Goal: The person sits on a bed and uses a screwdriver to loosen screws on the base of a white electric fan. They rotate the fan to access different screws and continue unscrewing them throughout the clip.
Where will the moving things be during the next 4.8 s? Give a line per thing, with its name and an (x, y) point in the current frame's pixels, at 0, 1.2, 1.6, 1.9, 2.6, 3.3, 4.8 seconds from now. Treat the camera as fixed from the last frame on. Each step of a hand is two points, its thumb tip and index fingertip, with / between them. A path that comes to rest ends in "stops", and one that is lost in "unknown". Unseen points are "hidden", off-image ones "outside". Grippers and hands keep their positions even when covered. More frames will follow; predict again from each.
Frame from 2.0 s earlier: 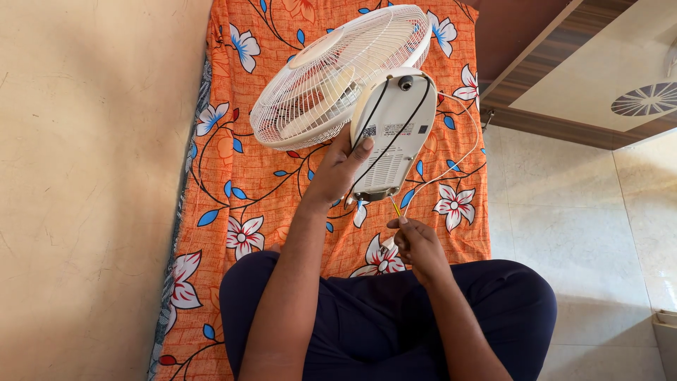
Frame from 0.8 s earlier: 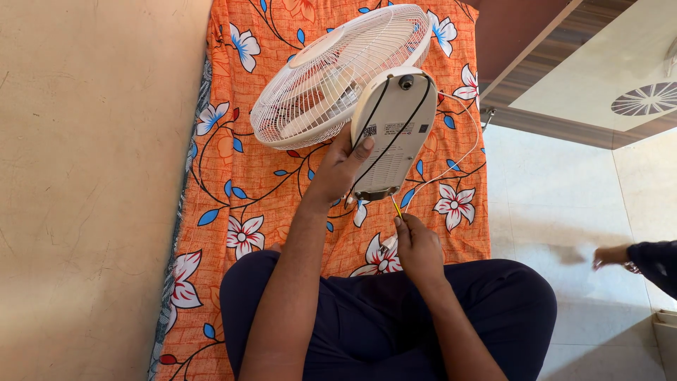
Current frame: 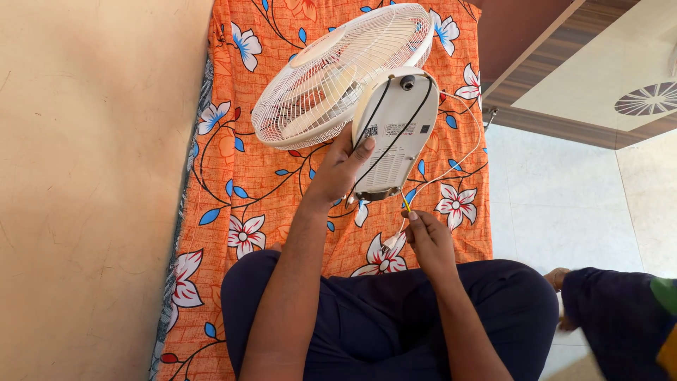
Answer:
yellow screwdriver: (410, 214) (410, 220) (411, 219) (410, 215) (409, 213) (414, 216) (376, 224)
right hand: (412, 215)/(402, 215) (415, 213)/(398, 217) (416, 213)/(400, 218) (415, 212)/(401, 217) (413, 211)/(399, 217) (409, 221)/(408, 217) (374, 228)/(365, 226)

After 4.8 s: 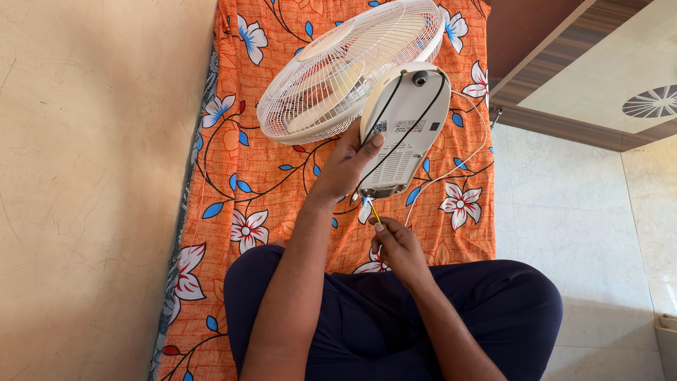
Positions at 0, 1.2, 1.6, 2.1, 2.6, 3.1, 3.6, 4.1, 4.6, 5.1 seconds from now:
yellow screwdriver: (379, 221) (377, 222) (378, 220) (377, 221) (389, 225) (408, 216) (407, 217) (410, 222) (410, 220) (406, 213)
right hand: (378, 225)/(368, 223) (372, 226)/(379, 218) (374, 223)/(372, 221) (373, 225)/(375, 220) (382, 227)/(383, 222) (411, 219)/(399, 221) (411, 218)/(396, 222) (416, 216)/(398, 221) (414, 215)/(398, 221) (406, 215)/(401, 216)

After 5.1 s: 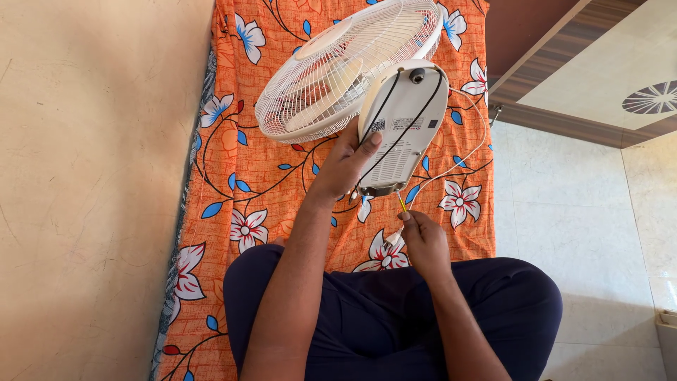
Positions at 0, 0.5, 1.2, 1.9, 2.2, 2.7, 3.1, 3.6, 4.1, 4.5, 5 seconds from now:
yellow screwdriver: (405, 213) (411, 214) (379, 220) (377, 220) (376, 220) (378, 219) (378, 220) (377, 220) (378, 223) (375, 217) (376, 216)
left hand: (376, 135)/(381, 115) (377, 137)/(382, 119) (377, 137)/(380, 119) (388, 140)/(357, 102) (389, 140)/(371, 96) (385, 137)/(385, 111) (384, 138)/(387, 113) stops
right hand: (405, 215)/(401, 216) (409, 220)/(407, 219) (380, 225)/(376, 214) (380, 225)/(375, 215) (379, 226)/(374, 214) (380, 226)/(377, 213) (381, 224)/(374, 213) (381, 223)/(373, 213) (382, 221)/(373, 213) (376, 220)/(370, 211) (375, 221)/(377, 211)

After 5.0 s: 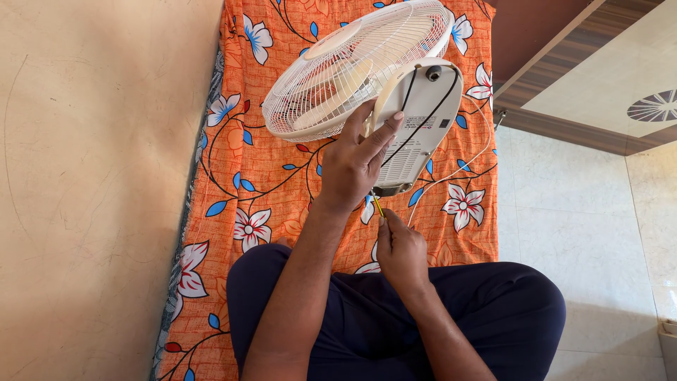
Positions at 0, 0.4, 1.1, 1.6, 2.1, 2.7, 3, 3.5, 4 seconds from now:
yellow screwdriver: (382, 216) (381, 216) (382, 217) (408, 219) (422, 211) (421, 211) (419, 209) (421, 211) (422, 217)
right hand: (381, 221)/(383, 211) (380, 224)/(384, 211) (380, 223)/(385, 209) (404, 223)/(408, 211) (426, 215)/(418, 210) (423, 214)/(415, 209) (420, 214)/(417, 208) (419, 214)/(418, 209) (417, 217)/(423, 206)

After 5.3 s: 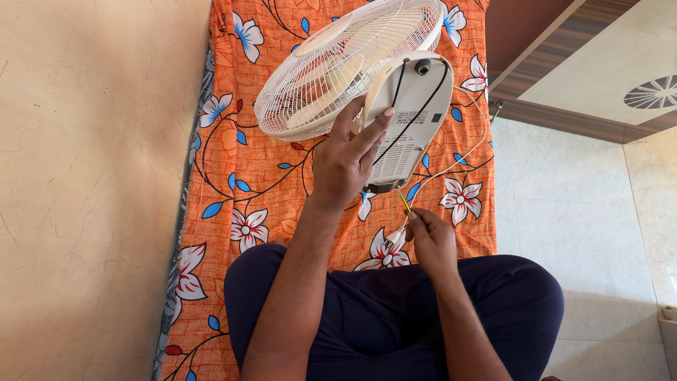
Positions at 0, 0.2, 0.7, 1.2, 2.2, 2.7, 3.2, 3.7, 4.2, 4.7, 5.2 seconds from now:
yellow screwdriver: (409, 212) (410, 212) (408, 211) (409, 214) (381, 218) (376, 221) (375, 224) (376, 218) stops
right hand: (411, 214)/(407, 212) (409, 216)/(410, 213) (406, 215)/(411, 208) (406, 218)/(412, 206) (380, 221)/(381, 216) (369, 223)/(371, 219) (377, 220)/(369, 216) (377, 223)/(379, 216) (378, 218)/(373, 212) stops

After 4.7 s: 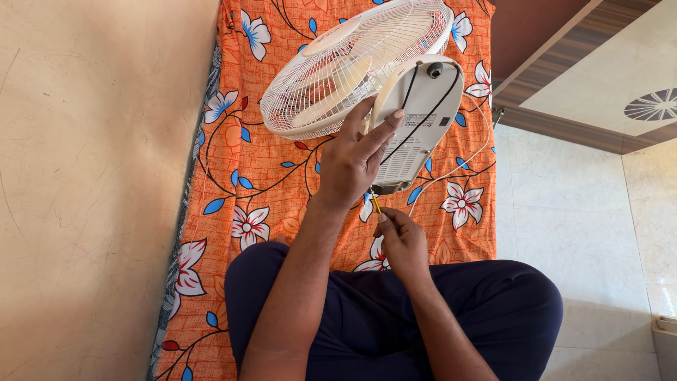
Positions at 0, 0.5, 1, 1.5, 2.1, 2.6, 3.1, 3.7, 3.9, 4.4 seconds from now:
yellow screwdriver: (380, 215) (379, 213) (383, 216) (420, 212) (420, 212) (421, 212) (414, 214) stops
right hand: (381, 216)/(378, 211) (379, 216)/(381, 211) (379, 219)/(384, 209) (425, 211)/(415, 209) (424, 211)/(414, 209) (416, 213)/(422, 206) (416, 216)/(417, 215) (413, 215)/(417, 210) stops

